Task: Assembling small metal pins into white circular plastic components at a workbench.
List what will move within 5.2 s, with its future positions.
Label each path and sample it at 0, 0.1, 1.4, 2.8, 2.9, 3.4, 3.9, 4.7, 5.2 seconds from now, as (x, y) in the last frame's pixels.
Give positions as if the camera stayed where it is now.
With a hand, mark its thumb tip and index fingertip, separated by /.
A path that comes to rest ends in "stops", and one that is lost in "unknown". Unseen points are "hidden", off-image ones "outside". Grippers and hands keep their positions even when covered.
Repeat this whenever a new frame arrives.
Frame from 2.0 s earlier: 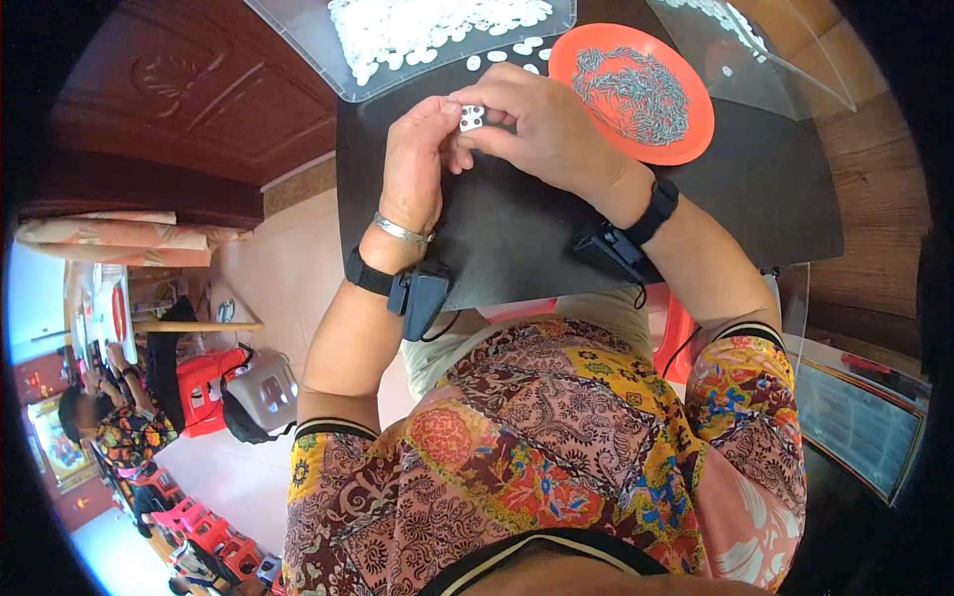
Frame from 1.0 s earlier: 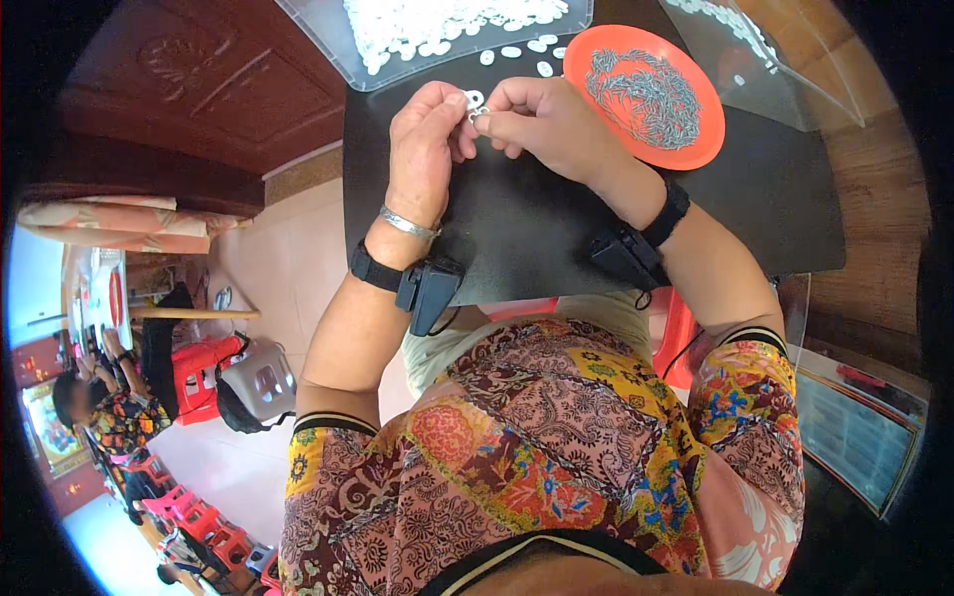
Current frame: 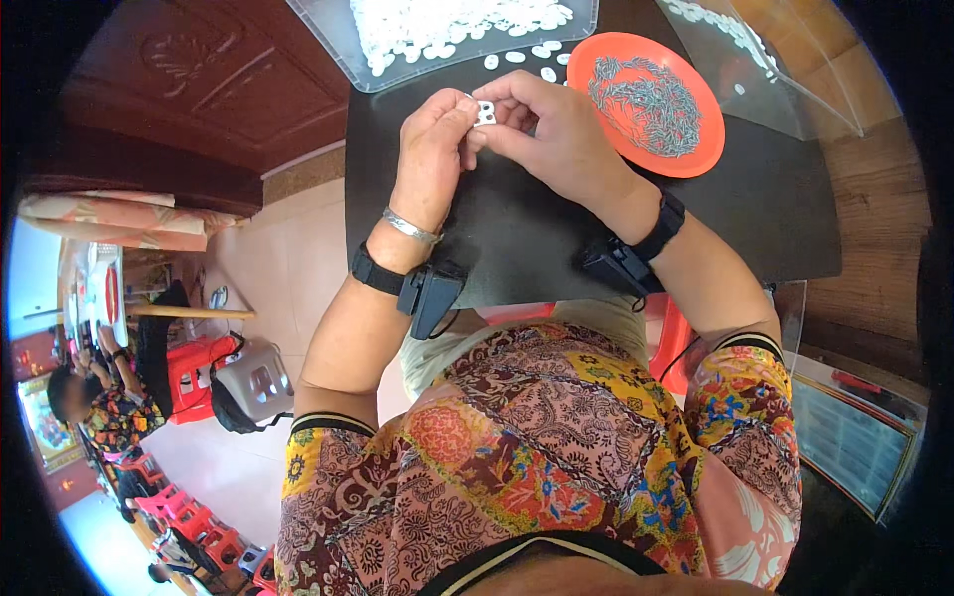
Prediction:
handful of white oval plastic pieces: hidden hidden hidden hidden hidden hidden outside (441, 124) (467, 119)
left hand: (469, 100)/(482, 122) (466, 99)/(482, 121) (442, 86)/(461, 96) (436, 87)/(451, 96) (418, 82)/(433, 83) (418, 89)/(421, 74) (414, 87)/(415, 71) (413, 87)/(415, 68) (402, 88)/(409, 71)
right hand: (482, 137)/(481, 100) (483, 136)/(482, 101) outside (527, 96)/(524, 94) (551, 49)/(544, 45) (496, 71)/(476, 60) (480, 14)/(461, 3) (467, 109)/(444, 100) (718, 81)/(722, 41)

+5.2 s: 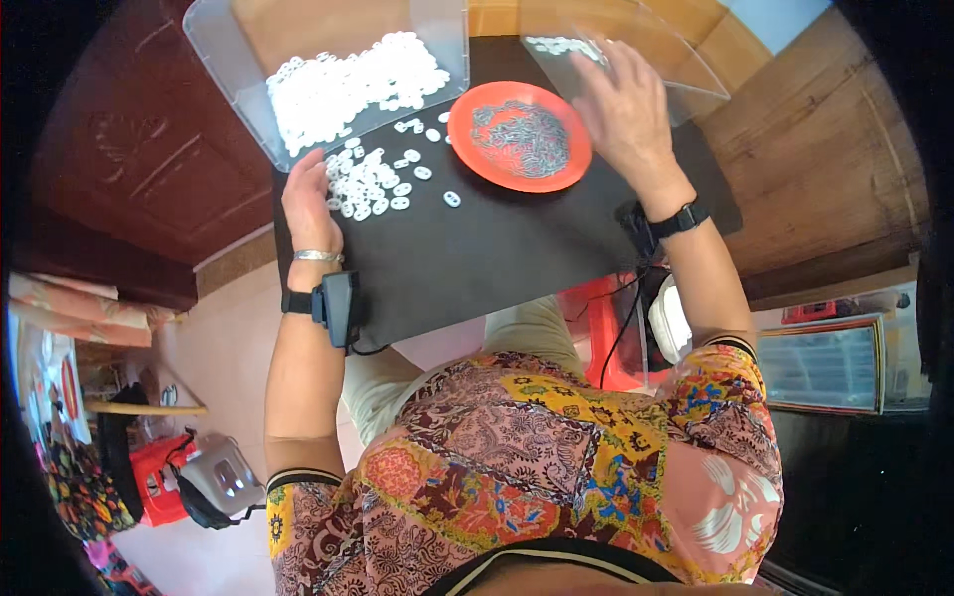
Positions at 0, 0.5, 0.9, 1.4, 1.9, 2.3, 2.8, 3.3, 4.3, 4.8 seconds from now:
clear plastic bin with a few white pieces: (619, 52) (625, 65) (623, 70) (621, 73) (608, 68) stops
pinch of small metal pins: hidden hidden hidden hidden hidden hidden hidden hidden (505, 110) (395, 143)
left hand: (317, 164)/(321, 148) (314, 166)/(320, 151) (317, 165)/(325, 153) (321, 161)/(329, 151) (330, 161)/(343, 149) (329, 159)/(339, 150) (316, 161)/(327, 155) (315, 157)/(328, 154) (316, 158)/(331, 156) (343, 157)/(359, 160)
right hand: (579, 100)/(575, 65) (631, 97)/(643, 90) (638, 112)/(659, 110) (638, 106)/(647, 85) (507, 140)/(496, 124) (497, 170)/(487, 145) (502, 98)/(497, 91) (500, 121)/(498, 112) (506, 110)/(523, 109) (404, 140)/(417, 134)

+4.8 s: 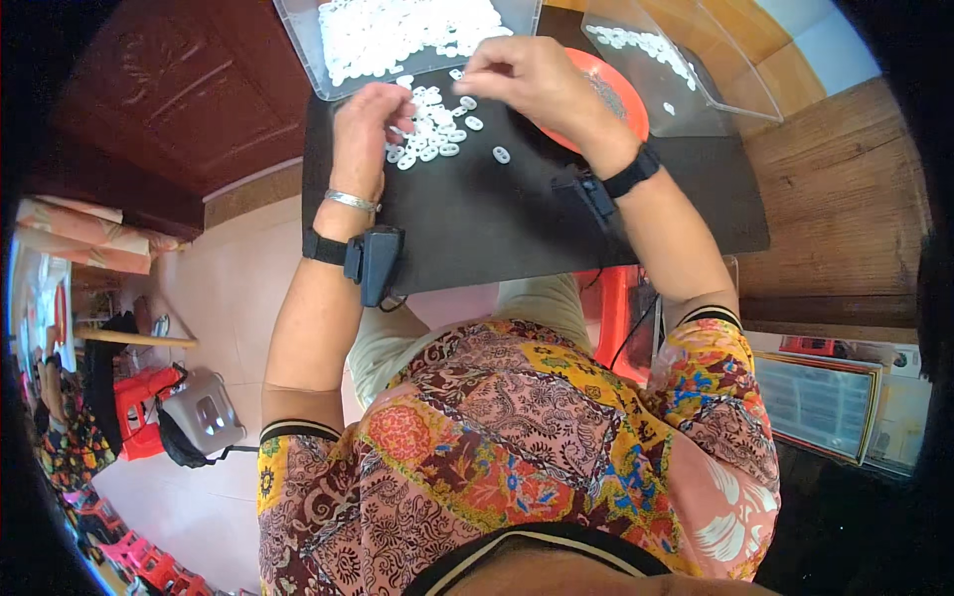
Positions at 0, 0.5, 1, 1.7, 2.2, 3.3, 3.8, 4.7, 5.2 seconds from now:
pinch of small metal pins: (453, 88) (424, 105) hidden hidden hidden (436, 115) (418, 110) stops
left hand: (393, 93)/(409, 99) (405, 96)/(420, 111) (381, 91)/(397, 101) (383, 90)/(398, 101) (425, 103)/(440, 116) (432, 115)/(433, 126) (417, 106)/(421, 118) stops
right hand: (465, 86)/(477, 83) (436, 97)/(445, 86) (550, 91)/(562, 89) (464, 101)/(466, 98) (445, 112)/(445, 105) (448, 118)/(452, 116) (547, 93)/(545, 88) (566, 109)/(564, 108) (562, 103)/(554, 95)

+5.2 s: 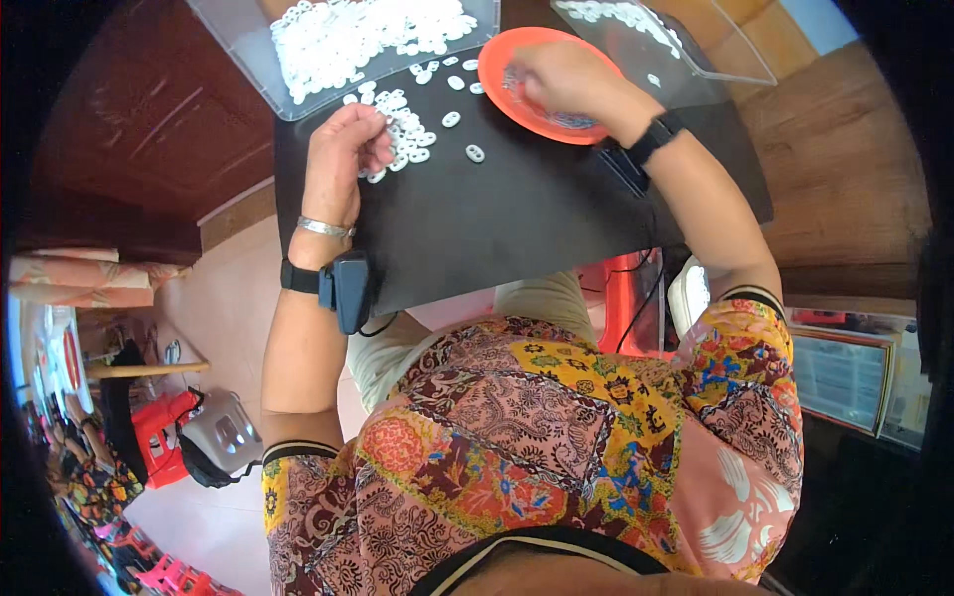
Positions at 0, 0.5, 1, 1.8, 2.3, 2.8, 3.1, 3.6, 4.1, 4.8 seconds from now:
left hand: (376, 116)/(383, 125) (378, 109)/(385, 122) (389, 113)/(395, 125) (391, 119)/(398, 129) stops
right hand: (537, 87)/(528, 79) (424, 70)/(423, 76) (403, 96)/(405, 109) (402, 102)/(406, 114) (401, 107)/(402, 117) (397, 115)/(406, 124) (398, 109)/(401, 123) (399, 116)/(411, 125) (402, 115)/(411, 123) (409, 97)/(408, 110)

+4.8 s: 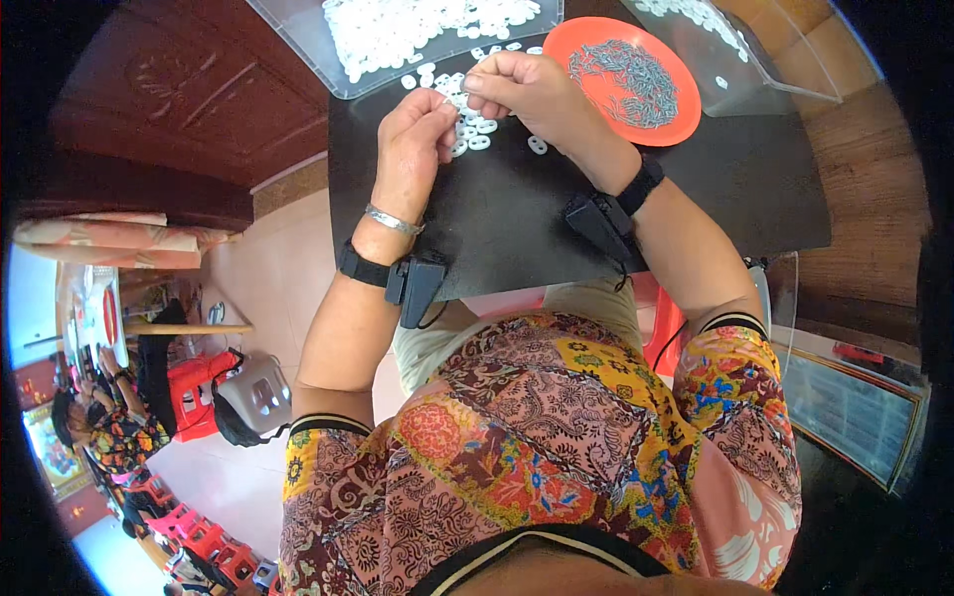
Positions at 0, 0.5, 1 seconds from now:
right hand: (469, 82)/(468, 95) (464, 93)/(463, 103) (460, 100)/(469, 109)

